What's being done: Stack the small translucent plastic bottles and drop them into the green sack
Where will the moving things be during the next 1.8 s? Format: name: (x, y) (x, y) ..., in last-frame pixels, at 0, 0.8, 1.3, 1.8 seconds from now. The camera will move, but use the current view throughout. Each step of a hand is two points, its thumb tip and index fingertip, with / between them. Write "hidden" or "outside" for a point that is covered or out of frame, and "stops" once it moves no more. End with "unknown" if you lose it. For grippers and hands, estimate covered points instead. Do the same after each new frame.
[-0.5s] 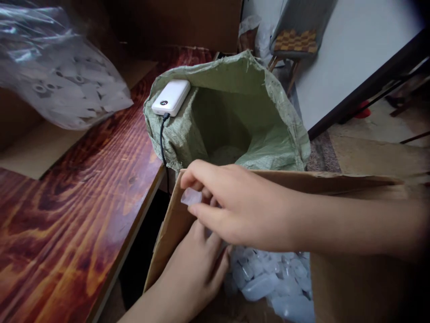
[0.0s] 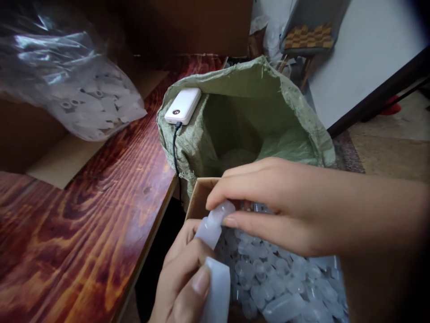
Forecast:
small translucent plastic bottles: (212, 267) (213, 259) (219, 266) (218, 274)
clear plastic bottle cap: (222, 214) (221, 223) (231, 231) (232, 244)
left hand: (210, 266)/(213, 282) (213, 275)/(206, 297) (222, 278)/(214, 308) (215, 292)/(215, 315)
right hand: (231, 217)/(214, 221) (207, 224)/(221, 229) (223, 248)/(248, 249) (238, 263)/(228, 255)

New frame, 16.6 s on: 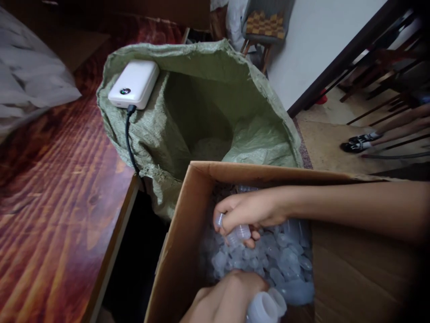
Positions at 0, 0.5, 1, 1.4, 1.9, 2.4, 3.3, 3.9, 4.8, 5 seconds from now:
bunch of translucent plastic bottles: (266, 308) (264, 301) (261, 294) (254, 292) (239, 282) (233, 274) (236, 281) (238, 282) (231, 282) (222, 269)
handful of clear plastic caps: (239, 232) (244, 248) (246, 249) hidden hidden hidden hidden hidden hidden (248, 227)
clear plastic bottle cap: (220, 220) (214, 237) (214, 237) (213, 227) (225, 218) (231, 237) (233, 246) (234, 250) (221, 242) (218, 234)
right hand: (223, 234)/(220, 233) (209, 234)/(213, 254) (217, 250)/(208, 250) (206, 239)/(201, 238) (234, 227)/(229, 225) (239, 250)/(230, 240) (225, 258)/(239, 251) (229, 260)/(226, 250) (212, 258)/(241, 253) (203, 206)/(226, 229)

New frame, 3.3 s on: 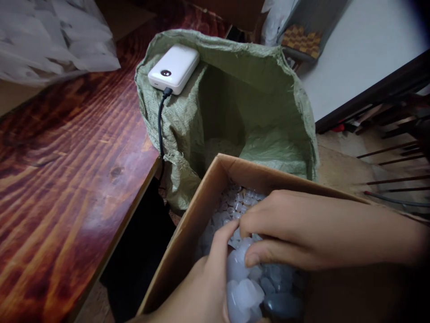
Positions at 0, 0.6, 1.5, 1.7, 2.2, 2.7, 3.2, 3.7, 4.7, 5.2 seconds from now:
bunch of translucent plastic bottles: (243, 285) (245, 287) (242, 286) (236, 271) (233, 260) (232, 258) (229, 254) (229, 255) (241, 279) (241, 278)
handful of clear plastic caps: hidden hidden hidden (275, 236) (259, 230) (261, 233) (264, 227) (268, 220) hidden hidden
clear plastic bottle cap: (247, 250) (249, 255) (237, 244) (235, 235) (231, 228) (232, 227) (228, 223) (229, 223) (242, 241) (243, 241)
clear plastic bottle cap: hidden hidden hidden hidden hidden hidden (245, 225) (246, 235) (260, 256) (260, 258)
left hand: outside/(236, 220) outside/(238, 218) outside/(242, 215) (270, 307)/(239, 211) (260, 288)/(231, 213) (258, 286)/(234, 215) (255, 276)/(239, 215) (258, 279)/(235, 212) (264, 317)/(238, 214) (262, 315)/(238, 216)
right hand: (245, 261)/(255, 257) (251, 264)/(243, 253) (232, 257)/(257, 260) (230, 205)/(246, 232) (233, 219)/(228, 220) (227, 224)/(230, 229) (239, 221)/(232, 227) (241, 251)/(250, 234) (262, 269)/(270, 259) (267, 278)/(260, 257)

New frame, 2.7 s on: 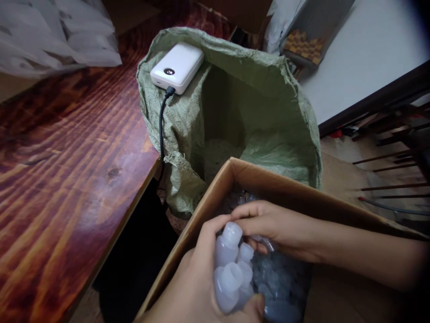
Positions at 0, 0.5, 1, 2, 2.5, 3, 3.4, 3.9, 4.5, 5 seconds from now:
bunch of translucent plastic bottles: (232, 267) (230, 263) (230, 266) (242, 291) (242, 290) (238, 285) (235, 281) (231, 264) (229, 257) (227, 258)
handful of clear plastic caps: (262, 241) (266, 236) (271, 230) hidden hidden hidden hidden hidden hidden hidden
clear plastic bottle cap: (232, 234) (229, 230) (230, 231) (244, 250) (244, 251) (239, 245) (237, 245) (230, 230) (229, 228) (227, 227)
clear plastic bottle cap: hidden (246, 232) (248, 244) (263, 267) (262, 270) (255, 261) (251, 254) (245, 246) (242, 247) hidden
clear plastic bottle cap: hidden hidden hidden hidden hidden hidden hidden (255, 216) (257, 237) (236, 255)
left hand: (259, 299)/(235, 221) (257, 289)/(240, 222) (260, 292)/(237, 219) outside/(240, 222) outside/(240, 223) outside/(238, 224) (245, 302)/(234, 224) (258, 290)/(242, 223) (257, 290)/(233, 221) (251, 286)/(234, 222)
right hand: (228, 231)/(230, 235) (240, 229)/(233, 234) (243, 263)/(252, 243) (266, 283)/(273, 271) (270, 292)/(262, 268) (258, 280)/(281, 270) (243, 256)/(269, 266) (246, 222)/(241, 215) (245, 253)/(239, 234) (229, 268)/(224, 253)

